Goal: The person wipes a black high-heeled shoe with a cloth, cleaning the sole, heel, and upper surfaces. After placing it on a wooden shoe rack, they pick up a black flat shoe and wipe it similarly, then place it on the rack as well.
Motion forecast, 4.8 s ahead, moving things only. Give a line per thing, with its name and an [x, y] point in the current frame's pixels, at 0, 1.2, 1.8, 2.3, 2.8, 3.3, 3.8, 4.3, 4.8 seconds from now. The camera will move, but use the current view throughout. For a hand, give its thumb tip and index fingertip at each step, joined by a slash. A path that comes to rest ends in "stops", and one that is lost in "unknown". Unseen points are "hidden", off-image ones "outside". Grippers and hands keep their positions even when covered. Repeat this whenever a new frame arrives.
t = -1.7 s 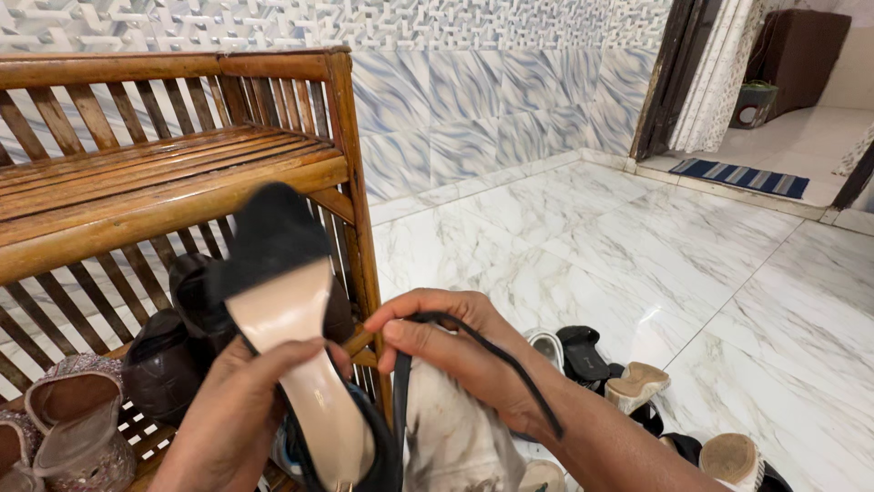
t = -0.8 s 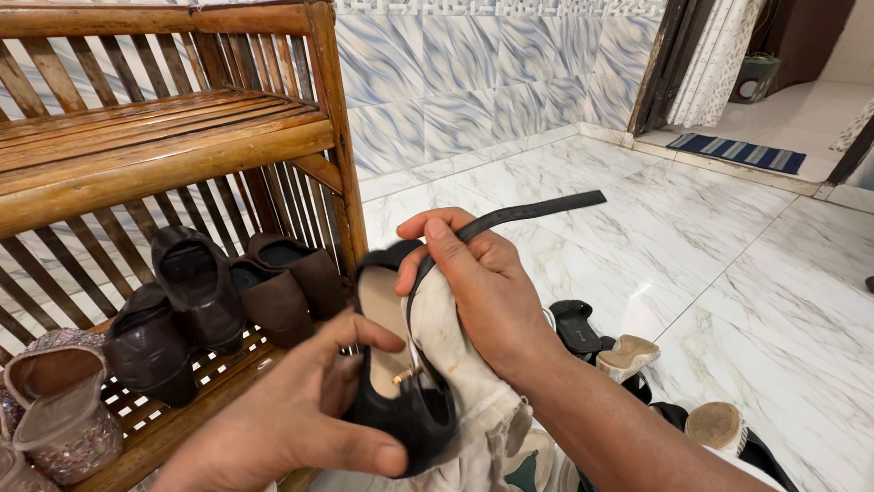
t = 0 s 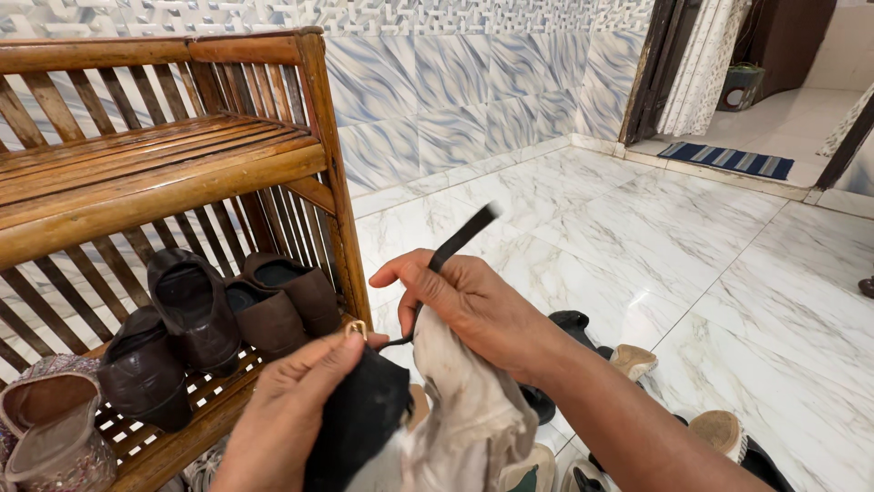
black high-heeled shoe with ankle strap: [361, 417] [313, 411] [300, 425] [310, 408] [313, 420] [314, 421] [316, 428] stops
off-white cloth: [464, 410] [463, 406] [426, 439] [440, 406] [440, 413] [437, 423] [418, 439] [419, 440] [410, 446]
left hand: [352, 338]/[381, 349] [284, 323]/[324, 308] [287, 320]/[311, 306] [290, 323]/[309, 296] [308, 331]/[314, 304] [298, 335]/[312, 321] [300, 332]/[323, 317] [293, 331]/[315, 321] [296, 335]/[317, 323]
right hand: [409, 259]/[375, 294] [388, 272]/[379, 259] [353, 339]/[345, 350] [393, 273]/[393, 293] [379, 287]/[369, 304] [380, 299]/[372, 304] [362, 325]/[353, 323] [357, 335]/[346, 318] [361, 339]/[341, 333]

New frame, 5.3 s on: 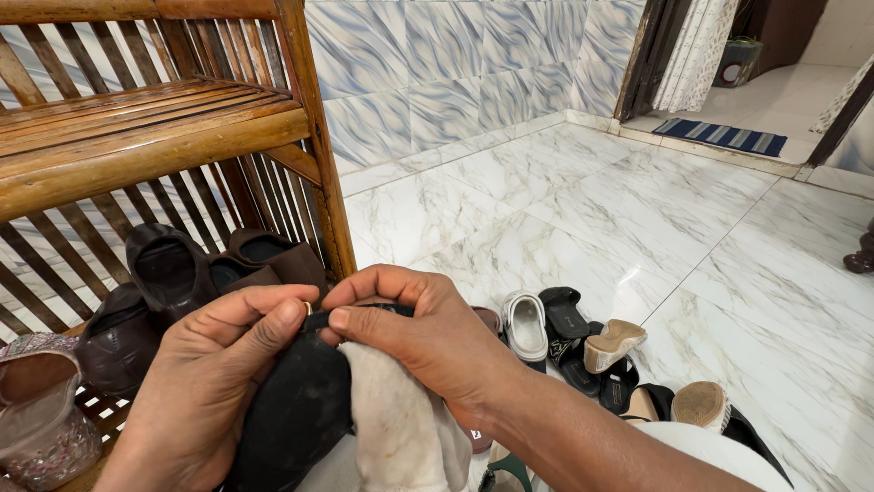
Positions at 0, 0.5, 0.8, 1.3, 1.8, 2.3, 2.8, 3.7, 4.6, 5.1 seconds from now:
black high-heeled shoe with ankle strap: [298, 407] [302, 411] [300, 411] [299, 410] [301, 409] [264, 411] [283, 425] [303, 462] [309, 408] [303, 393]
off-white cloth: [399, 424] [401, 428] [399, 439] [395, 427] [404, 420] [470, 383] [437, 429] [431, 461] [426, 416] [432, 430]
left hand: [287, 312]/[305, 300] [290, 314]/[313, 305] [305, 317]/[314, 305] [288, 308]/[299, 300] [289, 311]/[305, 294] [230, 315]/[256, 316] [281, 321]/[280, 258] [325, 350]/[327, 282] [293, 334]/[324, 323] [283, 322]/[294, 309]
right hand: [341, 314]/[329, 310] [337, 316]/[327, 316] [325, 329]/[338, 320] [338, 310]/[329, 308] [347, 276]/[343, 294] [422, 201]/[400, 263] [334, 335]/[333, 338] [310, 416]/[293, 397] [367, 288]/[334, 285] [355, 267]/[326, 309]

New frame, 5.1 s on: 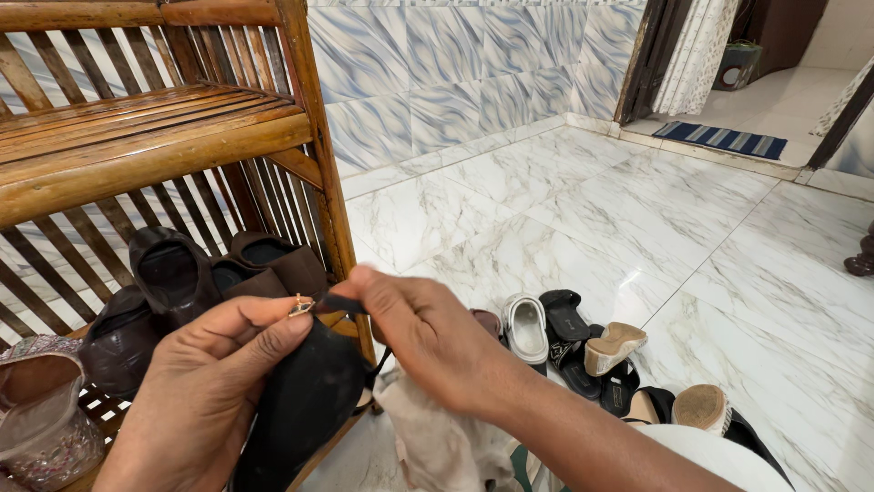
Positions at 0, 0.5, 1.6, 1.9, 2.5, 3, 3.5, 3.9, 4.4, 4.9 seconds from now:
black high-heeled shoe with ankle strap: [307, 399] [316, 398] [313, 408] [308, 420] [316, 425] [324, 420] [328, 424] [326, 432] [327, 442] [330, 441]
off-white cloth: [437, 437] [419, 425] [431, 433] [426, 437] [427, 438] [433, 435] [429, 445] [428, 454] [432, 467] [439, 436]
left hand: [287, 328]/[298, 314] [285, 326]/[293, 308] [297, 339]/[301, 324] [297, 355]/[297, 341] [303, 362]/[299, 345] [312, 354]/[311, 334] [318, 361]/[313, 342] [320, 358]/[314, 342] [338, 366]/[326, 354] [336, 384]/[330, 377]
right hand: [360, 273]/[330, 314] [359, 281]/[362, 308] [345, 321]/[341, 334] [343, 333]/[341, 350] [340, 328]/[338, 351] [348, 325]/[344, 339] [339, 337]/[338, 338] [328, 344]/[337, 350] [348, 330]/[356, 328] [385, 265]/[391, 276]

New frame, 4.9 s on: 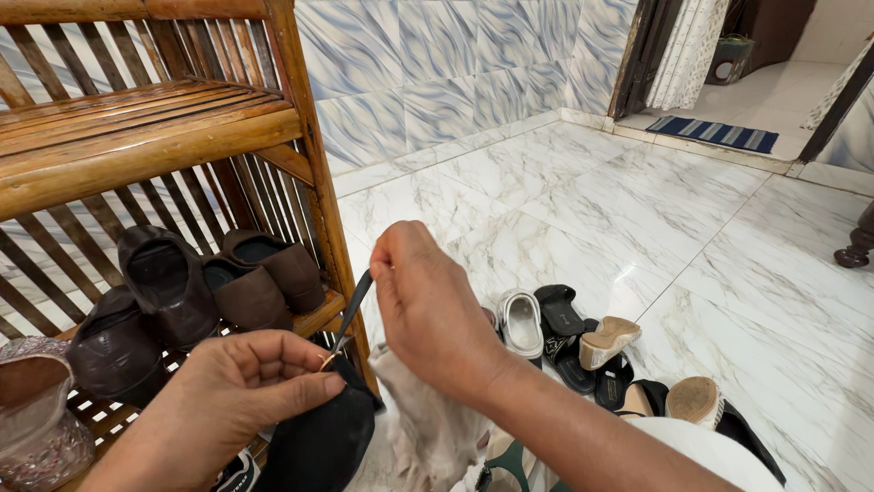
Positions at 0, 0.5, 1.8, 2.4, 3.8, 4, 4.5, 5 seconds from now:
black high-heeled shoe with ankle strap: [322, 437] [262, 418] [331, 436] [248, 402] [366, 346] [387, 351] [405, 353] [337, 381]
off-white cloth: [430, 430] [431, 436] [437, 409] [433, 455] [466, 387] [472, 377] [458, 341] [416, 413]
left hand: [329, 380]/[323, 373] [210, 326]/[240, 319] [350, 353]/[363, 369] [163, 311]/[217, 310] [431, 433]/[391, 437] [469, 435]/[417, 444] [361, 428]/[380, 334] [355, 376]/[343, 337]
right hand: [375, 261]/[382, 271] [317, 324]/[317, 348] [367, 253]/[364, 258] [286, 391]/[293, 382] [369, 304]/[387, 261] [381, 297]/[390, 265] [408, 249]/[399, 230] [343, 330]/[311, 286]

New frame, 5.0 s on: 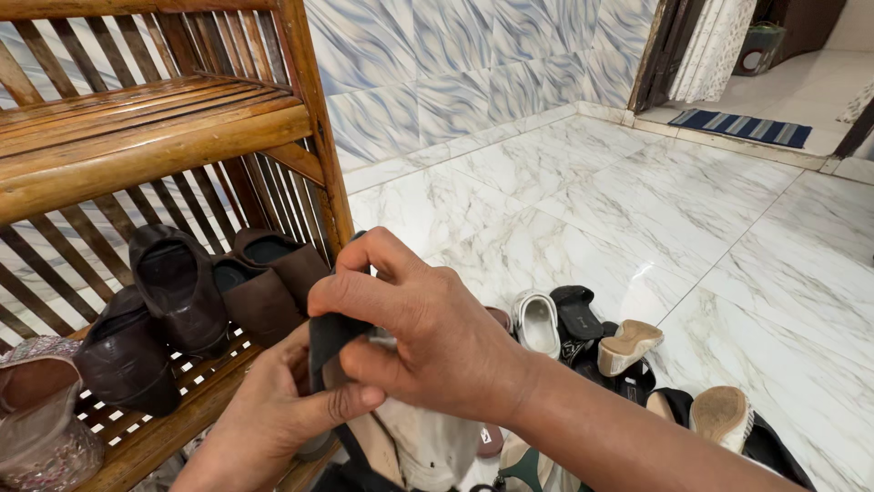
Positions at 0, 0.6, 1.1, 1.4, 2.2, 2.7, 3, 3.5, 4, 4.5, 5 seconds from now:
black high-heeled shoe with ankle strap: [348, 396] [393, 444] [384, 361] [378, 359] [349, 357] [346, 374] [318, 387] [292, 358] [293, 381] [274, 393] [258, 399]
off-white cloth: [434, 440] [464, 457] [490, 340] [439, 330] [414, 309] [343, 259] [288, 335] [357, 339] [332, 345] [254, 336] [255, 365]
left hand: [368, 389]/[355, 345] [413, 427]/[392, 335] [407, 418]/[344, 326] [422, 412]/[342, 338] [255, 334]/[327, 334] [289, 333]/[324, 316] [260, 323]/[282, 301] [245, 325]/[273, 311] [254, 319]/[283, 316] [236, 327]/[255, 308] [210, 329]/[242, 326]
right hand: [355, 346]/[322, 300] [324, 286]/[354, 291] [458, 169]/[471, 189] [432, 186]/[434, 233] [380, 283]/[382, 224] [314, 291]/[335, 212] [324, 357]/[274, 319] [332, 267]/[314, 216] [316, 280]/[288, 242] [276, 344]/[238, 328] [272, 373]/[220, 352]

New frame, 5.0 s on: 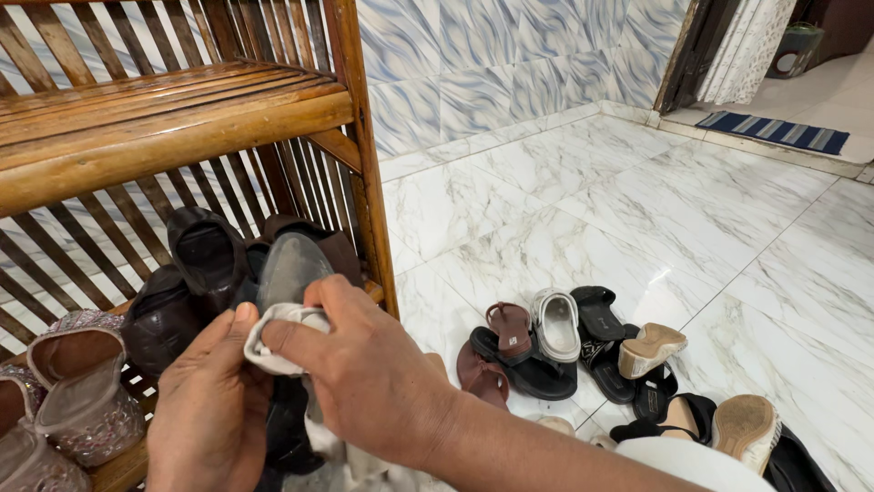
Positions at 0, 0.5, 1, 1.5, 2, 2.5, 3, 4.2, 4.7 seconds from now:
black high-heeled shoe with ankle strap: [287, 376] [286, 385] [296, 353] [244, 329] [286, 372] [240, 328] [254, 342] [244, 293] [239, 328]
off-white cloth: [289, 342] [283, 348] [344, 328] [353, 419] [279, 307] [380, 376] [304, 324] [282, 324] [422, 409]
left hand: [242, 305]/[272, 303] [235, 316]/[260, 316] [263, 308]/[287, 308] [152, 294]/[196, 287] [232, 304]/[258, 299] [133, 293]/[163, 276] [186, 298]/[221, 286] outside/[217, 284] outside/[192, 277]
right hand: [305, 351]/[256, 327] [320, 368]/[271, 343] [335, 260]/[305, 200] [309, 372]/[283, 350] [311, 338]/[252, 306] [366, 308]/[308, 271] [333, 360]/[267, 335] [315, 376]/[242, 352] [407, 341]/[380, 326]

